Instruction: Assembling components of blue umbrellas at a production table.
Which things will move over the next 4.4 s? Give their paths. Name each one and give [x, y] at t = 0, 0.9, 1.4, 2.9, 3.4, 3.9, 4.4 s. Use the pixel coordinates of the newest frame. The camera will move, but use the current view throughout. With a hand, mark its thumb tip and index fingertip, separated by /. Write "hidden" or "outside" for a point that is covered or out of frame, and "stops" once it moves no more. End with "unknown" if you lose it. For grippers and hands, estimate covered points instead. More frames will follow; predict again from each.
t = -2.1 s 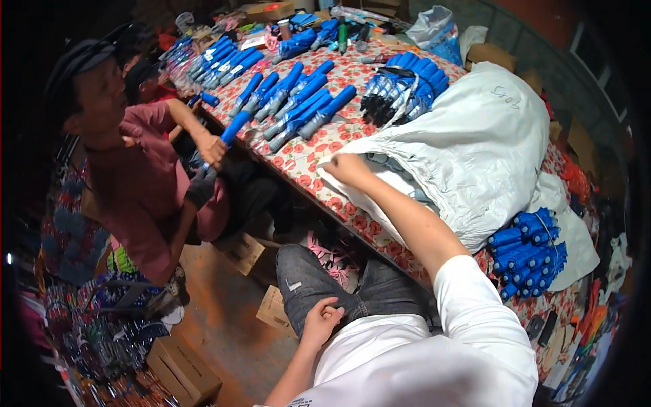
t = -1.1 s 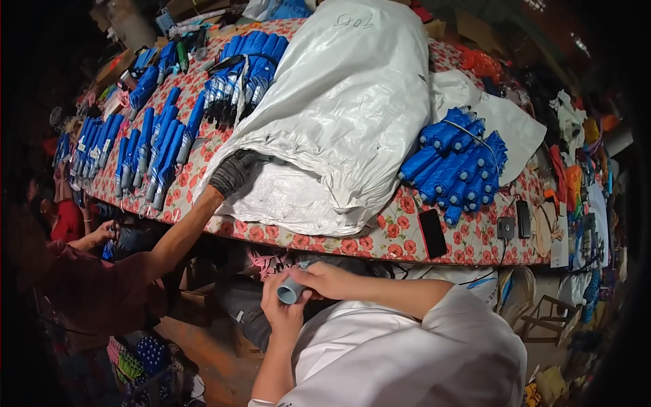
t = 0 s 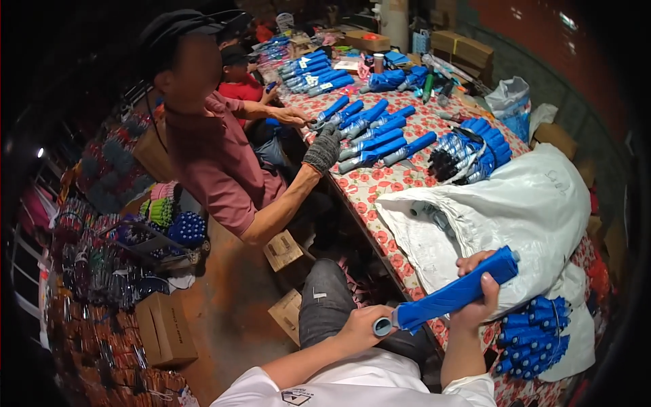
grey plastic umbrella handle (first): [382, 327] [358, 310] [359, 317] [370, 326] [376, 318] [372, 336] [380, 324]
blue folding umbrella (first): [456, 293] [517, 269] [489, 289] [529, 239] [514, 233] [508, 235] [518, 238]
left hand: [394, 331]/[388, 321] [376, 314]/[368, 304] [376, 320]/[369, 311] [380, 341]/[389, 327] [373, 321]/[383, 314] [382, 323]/[378, 298] [386, 317]/[386, 294]
right hand: [488, 280]/[482, 256] [478, 284]/[442, 302] [452, 306]/[415, 311] [532, 250]/[513, 274] [505, 245]/[486, 266] [504, 247]/[486, 268] [513, 250]/[492, 270]

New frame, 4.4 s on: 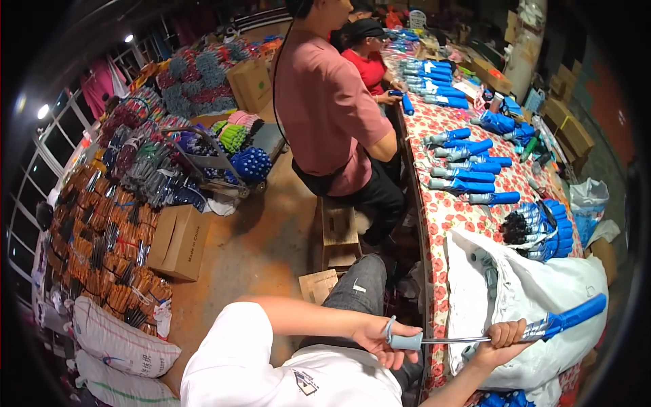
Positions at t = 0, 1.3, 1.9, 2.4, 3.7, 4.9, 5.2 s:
grey plastic umbrella handle (first): [406, 341] [365, 341] [369, 340] [369, 344] [383, 327] [445, 191] [445, 191]
blue folding umbrella (first): [551, 325] [540, 338] [531, 313] [529, 300] [541, 298] [477, 202] [477, 202]
left hand: [416, 337]/[425, 316] [395, 347]/[403, 340] [389, 355]/[390, 349] [389, 355]/[389, 347] [401, 335]/[404, 324] [357, 321]/[359, 316] [371, 336]/[374, 332]
right hand: [541, 332]/[518, 341] [529, 345]/[497, 352] [521, 326]/[486, 336] [518, 317]/[484, 330] [533, 317]/[495, 324] [453, 258]/[458, 254] [469, 353]/[477, 345]

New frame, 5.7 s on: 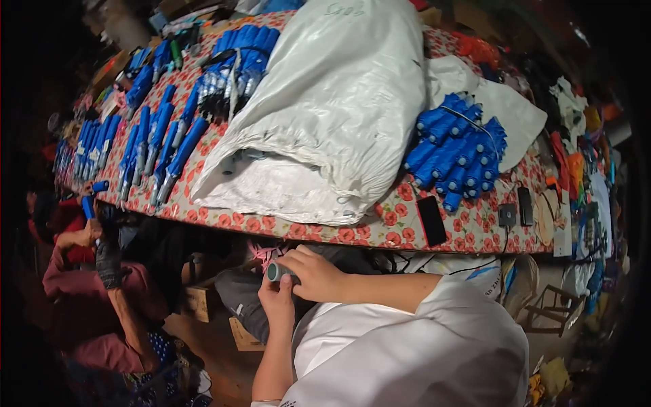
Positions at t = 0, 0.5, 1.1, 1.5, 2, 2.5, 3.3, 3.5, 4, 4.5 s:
grey plastic umbrella handle (second): [277, 273] [276, 290] [286, 286] [267, 307] [281, 303] [273, 293] [235, 317] [223, 324] [247, 308] [259, 285]
blue folding umbrella (second): hidden hidden [296, 242] [264, 248] [298, 133] [326, 165] [273, 158] [205, 183] [213, 169] [205, 180]
left hand: [286, 278]/[282, 270] [292, 293]/[283, 283] [299, 277]/[287, 275] [264, 298]/[255, 294] [286, 297]/[277, 297] [281, 288]/[271, 289] [249, 293]/[233, 299] [238, 303]/[223, 307] [261, 287]/[243, 296] [264, 283]/[258, 285]
right hand: [290, 279]/[281, 259] [476, 159]/[469, 147] [325, 194]/[314, 150] [282, 187]/[269, 165] [275, 181]/[272, 191] [271, 263]/[281, 280] [262, 275]/[252, 267] [254, 290]/[247, 284] [262, 274]/[260, 270] [258, 285]/[257, 281]

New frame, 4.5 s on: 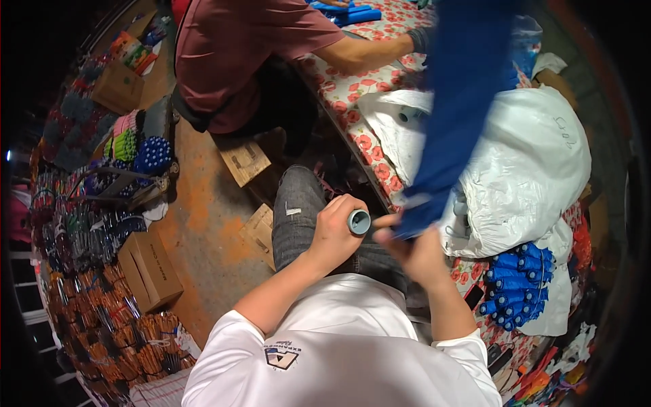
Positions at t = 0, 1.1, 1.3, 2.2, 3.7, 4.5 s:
grey plastic umbrella handle (second): [359, 222] hidden hidden [342, 235] [345, 240] [343, 241]
blue folding umbrella (second): [453, 127] [286, 190] [264, 221] [423, 118] [331, 129] [330, 128]
left hand: [364, 225]/[361, 222] [352, 260]/[359, 246] [353, 257]/[361, 245] [366, 228]/[354, 217] [348, 242]/[355, 232] [351, 248]/[353, 235]
right hand: [386, 230]/[387, 226] [351, 276]/[353, 256] [353, 274]/[355, 256] [367, 223]/[362, 212] [350, 240]/[361, 235] [351, 245]/[366, 242]

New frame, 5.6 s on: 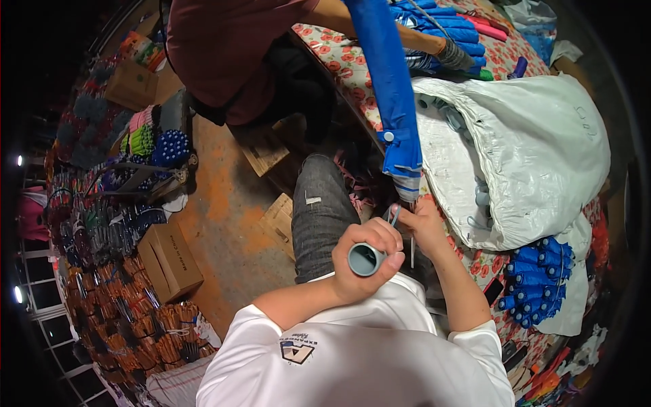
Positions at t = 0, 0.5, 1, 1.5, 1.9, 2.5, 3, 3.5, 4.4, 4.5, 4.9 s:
grey plastic umbrella handle (second): [365, 258] [360, 231] [372, 245] [370, 232] [376, 243] [369, 235] [371, 237] [368, 231] [380, 221] [377, 225] [373, 228]
blue folding umbrella (second): [397, 107] [552, 146] [567, 267] [547, 219] [562, 207] [560, 217] [561, 195] [563, 217] [200, 46] [163, 78] [164, 135]
left hand: [395, 255]/[376, 244] [376, 226]/[370, 224] [385, 243]/[384, 237] [380, 237]/[379, 228] [385, 242]/[383, 235] [377, 229]/[377, 225] [379, 230]/[378, 228] [383, 233]/[379, 228] [369, 193]/[376, 210] [354, 186]/[369, 215] [265, 163]/[290, 202]
right hand: [394, 214]/[393, 214] [500, 208]/[479, 220] [511, 279]/[465, 273] [426, 229]/[427, 217] [440, 219]/[439, 215] [512, 206]/[484, 197] [439, 223]/[442, 217] [436, 219]/[439, 207] [386, 232]/[392, 208] [389, 233]/[393, 210] [363, 243]/[381, 215]

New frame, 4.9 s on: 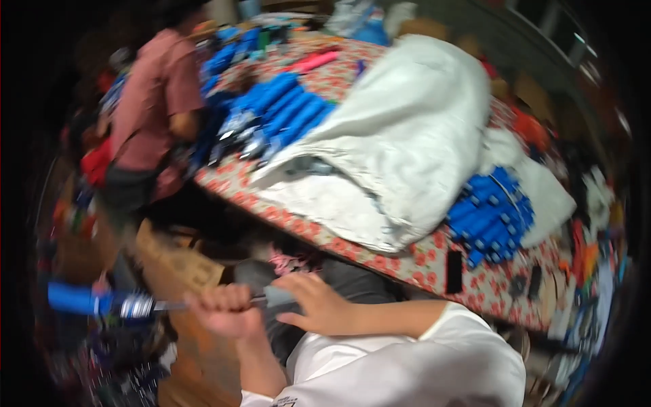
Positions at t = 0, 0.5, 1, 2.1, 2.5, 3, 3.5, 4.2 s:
grey plastic umbrella handle (second): [279, 299] [278, 298] [318, 341] [324, 334] [314, 318] [313, 314] [313, 309] [307, 288]
blue folding umbrella (second): [117, 303] hidden hidden [114, 297] [115, 257] [365, 156] [443, 151] [299, 217]
left hand: [183, 296]/[214, 313] [203, 306]/[232, 327] [222, 315]/[250, 338] [255, 318]/[277, 341] [254, 297]/[271, 327] [333, 287]/[329, 303] [331, 325]/[333, 321] [307, 298]/[317, 287]
right hand: [278, 313]/[278, 287] [306, 346]/[302, 347] [291, 332]/[279, 322] [327, 350]/[315, 347] [306, 325]/[299, 312] [354, 209]/[313, 250] [416, 178]/[408, 216] [295, 257]/[292, 264]

